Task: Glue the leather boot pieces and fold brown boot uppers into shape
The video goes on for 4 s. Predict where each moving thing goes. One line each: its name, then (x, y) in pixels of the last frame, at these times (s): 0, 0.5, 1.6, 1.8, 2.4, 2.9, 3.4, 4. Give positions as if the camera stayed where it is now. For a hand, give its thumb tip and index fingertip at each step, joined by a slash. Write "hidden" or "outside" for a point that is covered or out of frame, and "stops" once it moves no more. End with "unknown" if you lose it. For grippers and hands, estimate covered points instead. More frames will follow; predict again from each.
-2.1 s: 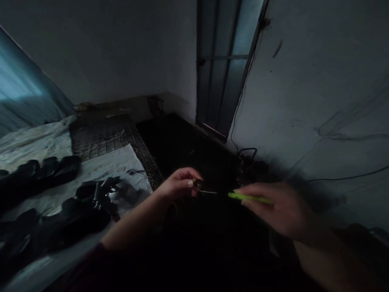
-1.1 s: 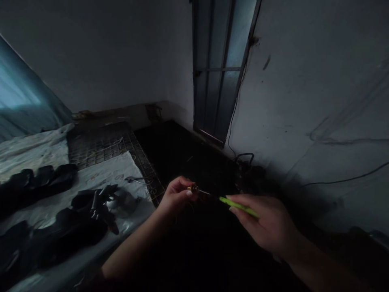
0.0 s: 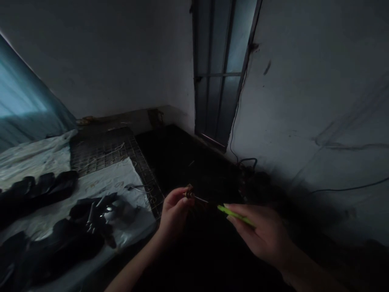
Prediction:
green-handled screwdriver: (224, 209) (226, 208) (226, 209) (225, 209) (223, 205) (218, 206) (237, 187) (227, 195)
small brass nozzle: (189, 193) (192, 199) (192, 207) (193, 207) (196, 202) (197, 198) (203, 205) (201, 207)
left hand: (190, 199)/(186, 190) (192, 204)/(186, 200) (190, 210)/(190, 205) (191, 210)/(191, 205) (194, 205)/(194, 205) (198, 199)/(195, 202) (202, 204)/(201, 208) (199, 205)/(202, 214)
right hand: (232, 217)/(223, 210) (232, 213)/(224, 209) (232, 212)/(226, 213) (232, 211)/(226, 211) (228, 204)/(225, 207) (225, 207)/(226, 212) (241, 190)/(240, 192) (236, 200)/(230, 199)

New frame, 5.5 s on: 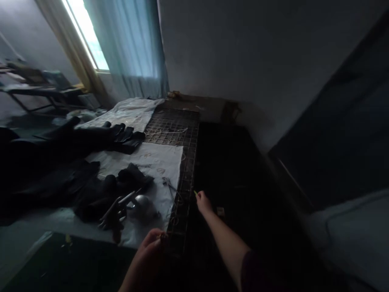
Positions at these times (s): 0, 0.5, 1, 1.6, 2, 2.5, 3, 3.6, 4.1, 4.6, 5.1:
green-handled screwdriver: (196, 193) (202, 196) (212, 192) (209, 211) (187, 229) (185, 187) (176, 191) (175, 191) (181, 195) (150, 215) (146, 215)
small brass nozzle: (163, 236) (177, 204) (173, 203) (169, 217) (172, 222) (153, 236) (130, 219) (102, 197) (91, 216) (83, 232) (89, 228)
metal spray gun with canister: (134, 209) (134, 209) (134, 209) (134, 209) (134, 209) (134, 209) (134, 209) (134, 209) (138, 219) stops
left hand: (164, 240)/(162, 237) (177, 204)/(174, 205) (171, 202)/(172, 201) (165, 216)/(169, 214) (169, 223)/(171, 222) (154, 238)/(149, 233) (169, 229)/(161, 233) (110, 199)/(100, 201) (97, 212)/(86, 220) (91, 226)/(79, 238) (96, 222)/(86, 233)
right hand: (196, 195)/(196, 197) (204, 199)/(204, 202) (217, 195)/(215, 194) (226, 210)/(222, 209) (205, 230)/(201, 234) (189, 191)/(183, 189) (182, 193)/(177, 192) (180, 195)/(177, 191) (185, 196)/(184, 201) (157, 214)/(148, 215) (154, 212)/(148, 211)

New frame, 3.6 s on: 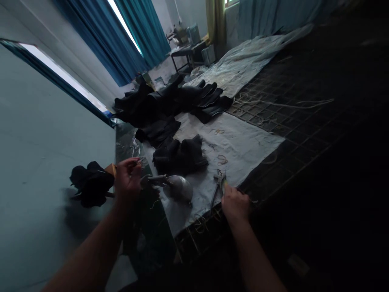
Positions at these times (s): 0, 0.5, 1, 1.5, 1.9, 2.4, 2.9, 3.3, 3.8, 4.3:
green-handled screwdriver: (224, 186) (226, 199) (171, 204) (169, 201) (168, 204) (169, 202) (174, 200) stops
small brass nozzle: (139, 161) (137, 168) (130, 176) (133, 176) (135, 176) (138, 176) (140, 176) (140, 177) stops
left hand: (142, 167)/(139, 163) (139, 168)/(136, 168) (132, 177)/(130, 177) (135, 176)/(133, 177) (137, 176)/(135, 177) (141, 177)/(138, 177) unknown
right hand: (227, 195)/(226, 187) (229, 204)/(225, 208) (175, 207)/(169, 199) (173, 203)/(171, 195) (172, 206)/(169, 198) (170, 207)/(169, 198) (174, 209)/(173, 198) (175, 206)/(170, 199) (175, 205)/(174, 195) (174, 205)/(173, 197)

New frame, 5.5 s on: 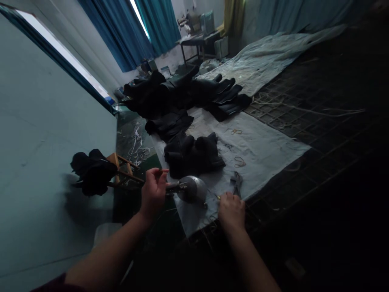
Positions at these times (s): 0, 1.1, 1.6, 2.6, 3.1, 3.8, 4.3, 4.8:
small brass nozzle: (162, 171) (165, 175) (167, 176) (173, 164) (176, 158) (213, 170) (196, 171) (189, 175)
metal spray gun with canister: (187, 189) (179, 192) (180, 191) (185, 187) (188, 184) (185, 184) stops
left hand: (165, 173)/(160, 171) (167, 178)/(163, 174) (168, 180)/(165, 176) unknown
right hand: (223, 200)/(221, 197) (185, 189)/(185, 188) (191, 190)/(191, 189) (279, 204)/(274, 203) (267, 207)/(263, 196) (211, 173)/(218, 171) (195, 176)/(191, 169) (187, 176)/(188, 176)

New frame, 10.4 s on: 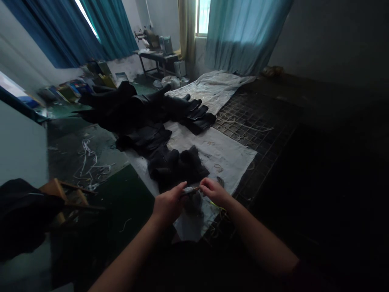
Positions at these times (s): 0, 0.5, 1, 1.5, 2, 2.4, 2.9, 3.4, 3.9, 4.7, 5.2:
small brass nozzle: (198, 188) (198, 189) (197, 189) (193, 188) (188, 192) (192, 190) (193, 189) (193, 191) (194, 189) (194, 189) (195, 186)
left hand: (184, 196)/(185, 183) (184, 196)/(185, 183) (184, 196)/(185, 183) (176, 196)/(177, 186) (178, 197)/(178, 187) (182, 198)/(182, 188) (183, 198)/(182, 187) (181, 197)/(182, 187) (180, 196)/(181, 185) (181, 194)/(182, 183) (184, 192)/(185, 181)
right hand: (199, 187)/(201, 189) (203, 185)/(201, 189) (205, 183)/(209, 190) (193, 194)/(193, 189) (188, 193)/(192, 196) (190, 190)/(196, 194) (191, 188)/(196, 191) (191, 190)/(194, 195) (195, 180)/(195, 196) (194, 191)/(196, 193) (224, 194)/(226, 198)

